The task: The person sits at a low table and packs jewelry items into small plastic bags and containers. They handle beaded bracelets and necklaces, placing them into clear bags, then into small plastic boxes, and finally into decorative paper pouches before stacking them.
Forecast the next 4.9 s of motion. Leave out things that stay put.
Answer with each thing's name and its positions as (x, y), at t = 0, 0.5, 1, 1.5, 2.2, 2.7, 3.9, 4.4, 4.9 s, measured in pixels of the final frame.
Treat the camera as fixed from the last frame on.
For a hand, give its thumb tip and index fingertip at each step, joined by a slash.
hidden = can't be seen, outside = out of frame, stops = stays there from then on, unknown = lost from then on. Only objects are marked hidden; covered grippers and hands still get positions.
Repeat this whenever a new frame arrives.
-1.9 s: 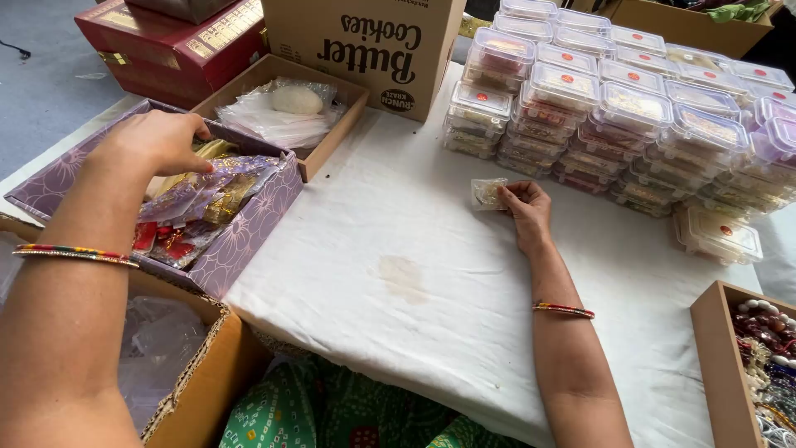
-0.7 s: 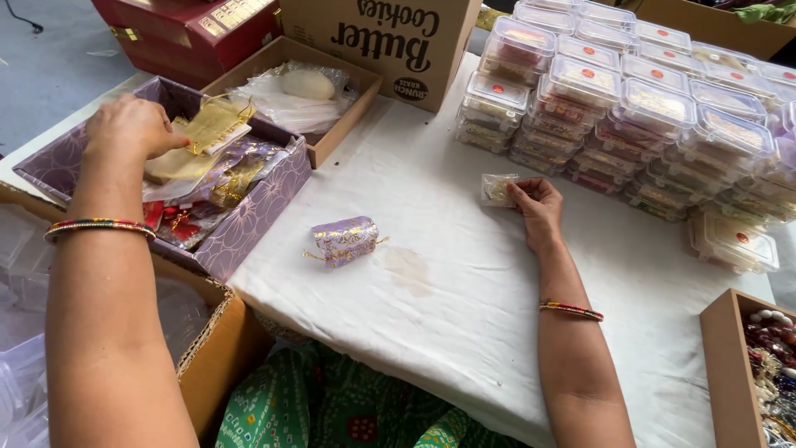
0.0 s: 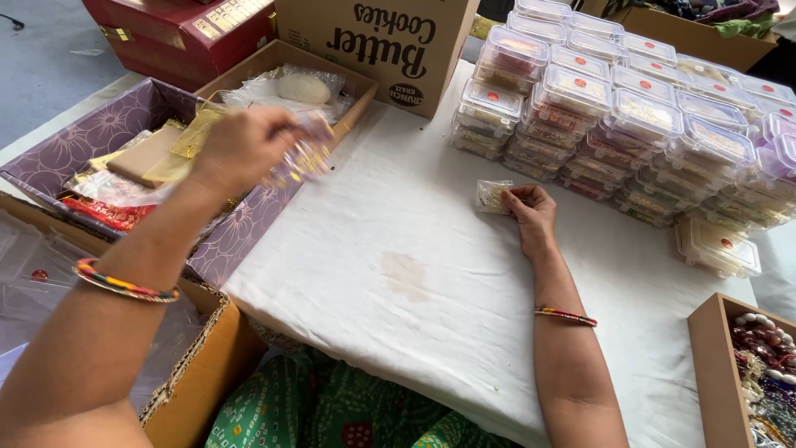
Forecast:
small clear bag of pale beads: (493, 197) (494, 197) (493, 197) (497, 198) (496, 201) (518, 183) (467, 214) (476, 204) (486, 196)
purple and gold drawstring pouch: (302, 152) (240, 161) (240, 108) (463, 199) (454, 152) (471, 189) (466, 177) (460, 168) (475, 177)
left hand: (296, 135)/(294, 133) (230, 156)/(230, 161) (224, 103)/(219, 100) (474, 177)/(473, 149) (454, 166)/(464, 160) (470, 191)/(467, 192) (454, 177)/(459, 176) (459, 192)/(470, 177) (459, 191)/(482, 175)
right hand: (506, 190)/(511, 191) (506, 191)/(510, 190) (504, 191)/(511, 190) (507, 193)/(513, 192) (510, 195)/(517, 197) (534, 183)/(549, 186) (479, 209)/(481, 204) (487, 200)/(493, 195) (494, 195)/(498, 193)

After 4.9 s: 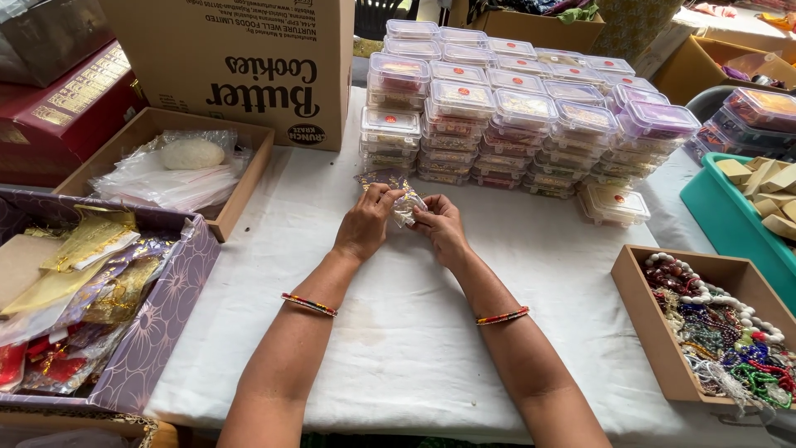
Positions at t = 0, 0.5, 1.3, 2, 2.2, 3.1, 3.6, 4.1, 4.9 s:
small clear bag of pale beads: (408, 209) (424, 190) hidden hidden hidden hidden hidden hidden hidden
purple and gold drawstring pouch: (393, 194) (405, 169) (392, 182) (408, 187) (414, 205) (408, 203) (409, 210) stops
left hand: (382, 212)/(399, 191) (403, 201)/(390, 205) (404, 201)/(399, 190) (407, 212)/(381, 168) (406, 216)/(396, 183) (395, 219)/(396, 219) (397, 221)/(397, 218) (392, 212)/(394, 210) (390, 219)/(396, 218)
right hand: (415, 206)/(419, 203) (433, 194)/(442, 190) (411, 205)/(419, 193) (416, 211)/(425, 198) (427, 211)/(426, 198) (416, 227)/(420, 206) (417, 218)/(421, 205) (410, 228)/(409, 203) (419, 225)/(421, 218)

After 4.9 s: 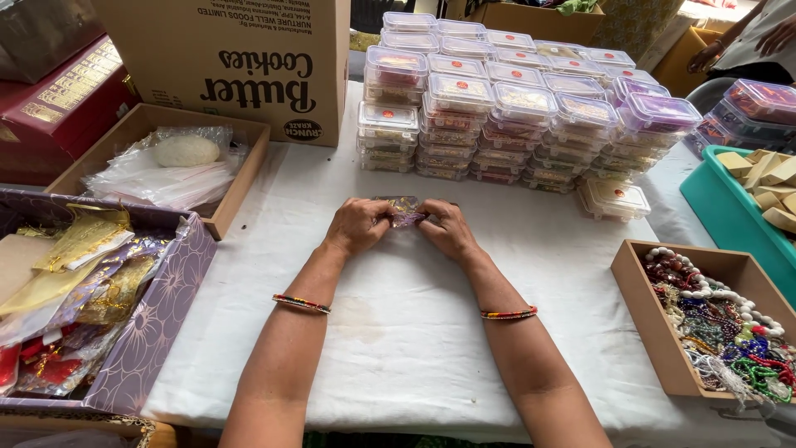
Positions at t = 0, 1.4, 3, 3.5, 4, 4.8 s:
purple and gold drawstring pouch: (402, 212) (402, 227) (409, 222) (408, 223) (407, 225) (459, 192)
left hand: (387, 217)/(393, 216) (399, 215)/(399, 197) unknown
right hand: (416, 223)/(418, 216) (404, 221)/(406, 193) (408, 217)/(406, 206) (407, 219)/(405, 208) (406, 220)/(404, 209) (462, 186)/(467, 181)

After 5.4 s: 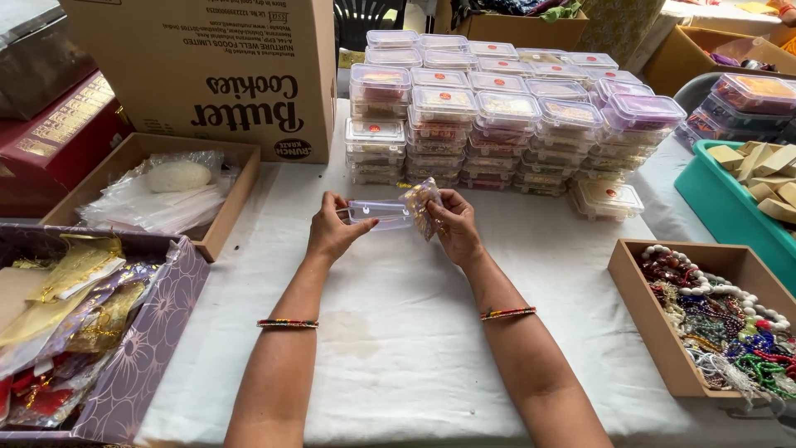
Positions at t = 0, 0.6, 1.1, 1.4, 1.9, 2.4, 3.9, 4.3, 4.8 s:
purple and gold drawstring pouch: (422, 207) (391, 232) (379, 234) (388, 229) (386, 226) hidden hidden hidden hidden
clear plastic box with clip lid: (379, 215) (387, 222) stops
left hand: (378, 223)/(348, 206) (391, 262)/(374, 192) (392, 257)/(378, 229) (389, 253)/(372, 227) (383, 239)/(376, 219) (375, 235)/(373, 214) (381, 229)/(377, 212) (381, 229)/(381, 213) (373, 234)/(373, 210)
right hand: (431, 203)/(432, 195) (402, 226)/(399, 219) (387, 248)/(389, 240) (405, 218)/(412, 191) (393, 237)/(400, 203) (401, 235)/(407, 197) (403, 229)/(411, 194) (404, 228)/(411, 195) (401, 234)/(404, 203)

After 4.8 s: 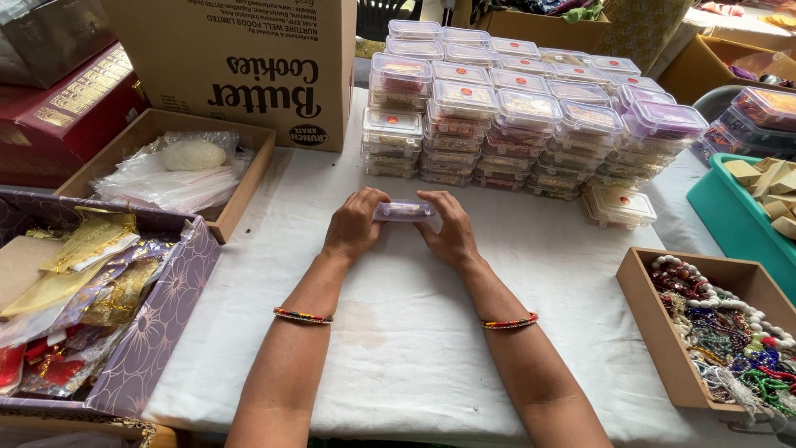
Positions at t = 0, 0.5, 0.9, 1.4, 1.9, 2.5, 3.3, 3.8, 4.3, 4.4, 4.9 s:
clear plastic box with clip lid: (404, 212) (411, 154) (388, 119) stops
thin grey beaded necklace: hidden hidden hidden hidden hidden (699, 344) (507, 225) (384, 218) (406, 219) (403, 223) (387, 227)
left hand: (383, 222)/(385, 198) (387, 223)/(374, 194) (389, 224)/(380, 203) (390, 223)/(383, 206) (382, 227)/(373, 210) (378, 227)/(372, 214) (381, 226)/(378, 212) (394, 206)/(396, 208) (387, 207)/(386, 213) (380, 196)/(380, 205) (386, 204)/(384, 211)
right hand: (413, 223)/(418, 192) (425, 170)/(437, 146) (405, 131)/(402, 109) (403, 121)/(406, 119) (625, 195)/(644, 176) (705, 338)/(715, 330) (528, 202)/(520, 199) (426, 183)/(420, 194) (453, 182)/(445, 197) (442, 184)/(440, 201) (408, 209)/(413, 184)

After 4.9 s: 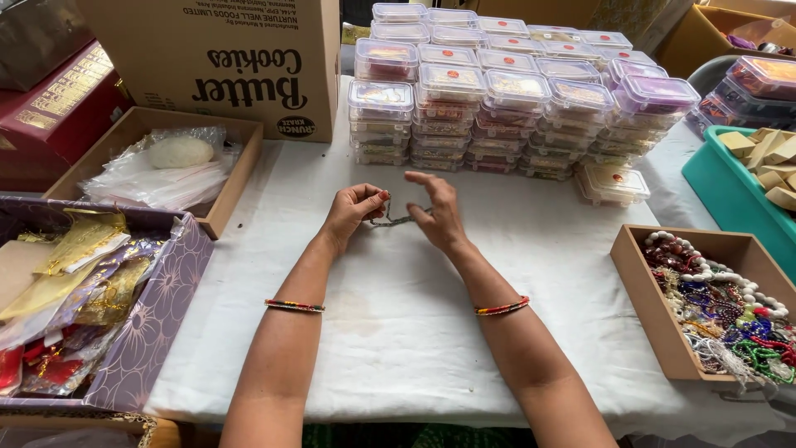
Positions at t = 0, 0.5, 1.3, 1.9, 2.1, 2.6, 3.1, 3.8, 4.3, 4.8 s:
thin grey beaded necklace: (387, 217) (383, 204) (394, 202) (399, 210) (404, 203) (396, 201) (396, 208) (392, 194) (394, 206) (397, 203)
left hand: (385, 193)/(383, 200) (380, 181)/(387, 176) (393, 185)/(403, 182) (391, 193)/(401, 207) (395, 194)/(410, 197) (395, 211)/(399, 189) (396, 212)/(395, 209) (390, 195)/(395, 181) (393, 210)/(398, 208) (399, 209)/(404, 209)
right hand: (408, 197)/(412, 172) (388, 221)/(395, 216) (398, 208)/(403, 209) (408, 196)/(411, 203) (403, 204)/(406, 207) (397, 217)/(400, 211) (404, 208)/(404, 203) (396, 220)/(401, 216) (399, 215)/(399, 188) (399, 212)/(399, 195)

